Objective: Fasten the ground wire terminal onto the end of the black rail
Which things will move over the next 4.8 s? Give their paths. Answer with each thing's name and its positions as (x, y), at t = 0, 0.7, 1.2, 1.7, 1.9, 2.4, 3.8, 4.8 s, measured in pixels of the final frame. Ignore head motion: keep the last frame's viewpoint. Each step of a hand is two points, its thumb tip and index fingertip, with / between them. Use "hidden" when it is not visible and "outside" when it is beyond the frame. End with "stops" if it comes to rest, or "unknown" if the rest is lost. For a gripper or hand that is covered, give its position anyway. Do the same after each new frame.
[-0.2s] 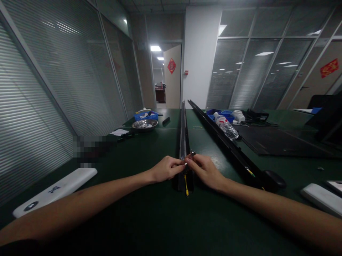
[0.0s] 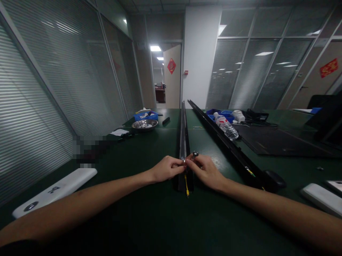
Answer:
long black rail: (222, 140) (222, 140) (222, 140) (222, 140) (215, 136) (208, 134) (198, 124) (197, 120)
right hand: (187, 161)/(187, 168) (196, 147)/(200, 160) (201, 142)/(191, 148) (243, 180)/(237, 158) (241, 178)/(235, 164) (224, 164)/(218, 156) (196, 143)/(197, 135) (199, 135)/(201, 131)

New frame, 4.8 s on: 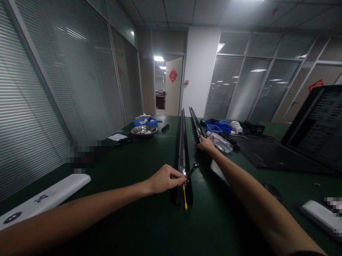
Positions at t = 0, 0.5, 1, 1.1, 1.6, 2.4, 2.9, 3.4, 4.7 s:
long black rail: (198, 129) (202, 131) (206, 131) (206, 131) (208, 131) (211, 133) (211, 134) (213, 135) (214, 136)
right hand: (198, 144)/(201, 140) (205, 145)/(205, 141) (213, 146)/(214, 142) (214, 147)/(214, 143) (217, 145)/(224, 139) (223, 151)/(230, 151) (223, 151)/(230, 150) (228, 155)/(236, 153) (233, 157)/(240, 156)

